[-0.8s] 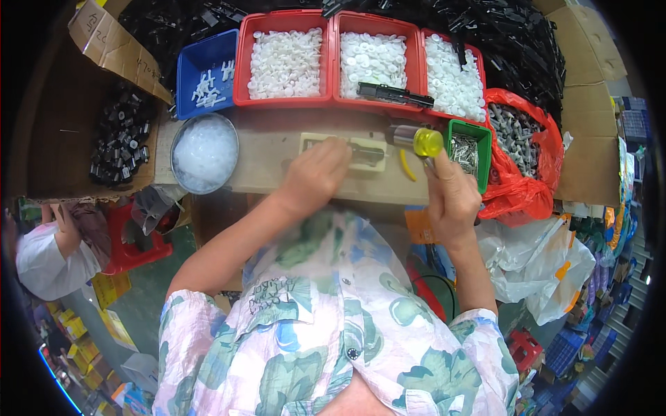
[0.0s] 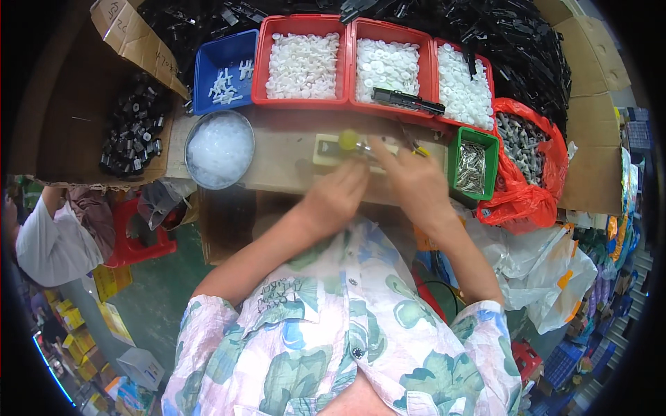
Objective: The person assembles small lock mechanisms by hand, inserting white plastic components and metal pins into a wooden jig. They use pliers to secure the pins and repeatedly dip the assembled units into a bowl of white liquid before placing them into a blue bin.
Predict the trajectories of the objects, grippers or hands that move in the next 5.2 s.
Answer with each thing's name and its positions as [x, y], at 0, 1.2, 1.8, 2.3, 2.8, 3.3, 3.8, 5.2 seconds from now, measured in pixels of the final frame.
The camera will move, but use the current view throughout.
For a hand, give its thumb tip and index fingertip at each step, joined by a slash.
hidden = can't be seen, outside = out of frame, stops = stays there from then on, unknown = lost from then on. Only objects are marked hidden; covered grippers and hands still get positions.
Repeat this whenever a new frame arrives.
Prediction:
small mallet with yellow and black head: [400, 172] [428, 189] [480, 134] [476, 141] stops
yellow-handled pliers: [416, 147] [416, 147] [416, 147] [416, 159] [420, 171] [408, 180] [410, 203] [403, 156]
long black plastic housing: [349, 152] [362, 153] [368, 147] [356, 151] [357, 161] [359, 167] [347, 208] hidden
left hand: [354, 186]/[364, 168] [348, 171]/[356, 159] [358, 160]/[369, 132] [368, 162]/[362, 142] [363, 170]/[361, 152] [368, 175]/[363, 162] [363, 185]/[363, 211] [186, 192]/[182, 192]
right hand: [395, 165]/[376, 131] [418, 183]/[404, 158] [465, 136]/[471, 124] [424, 176]/[423, 172] [426, 193]/[417, 174] [413, 199]/[409, 189] [412, 214]/[408, 205] [411, 171]/[416, 152]

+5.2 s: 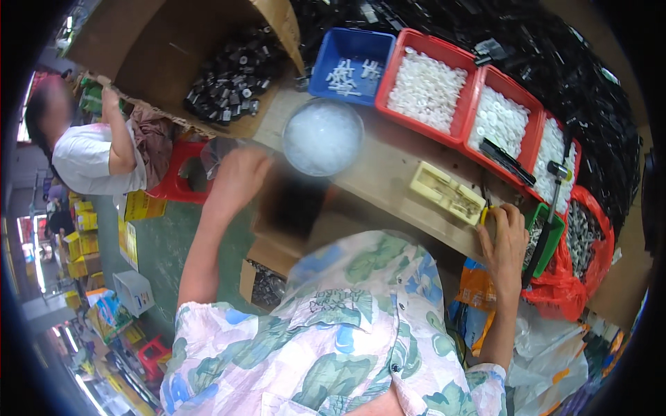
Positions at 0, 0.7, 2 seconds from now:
long black plastic housing: [507, 161] [505, 159] [447, 191]
small black and silver component: hidden [242, 94] [397, 171]
left hand: [268, 161]/[264, 159] [256, 114]/[254, 105] [395, 176]/[396, 153]
right hand: [484, 227]/[495, 211] [510, 169]/[512, 162] [454, 210]/[456, 200]

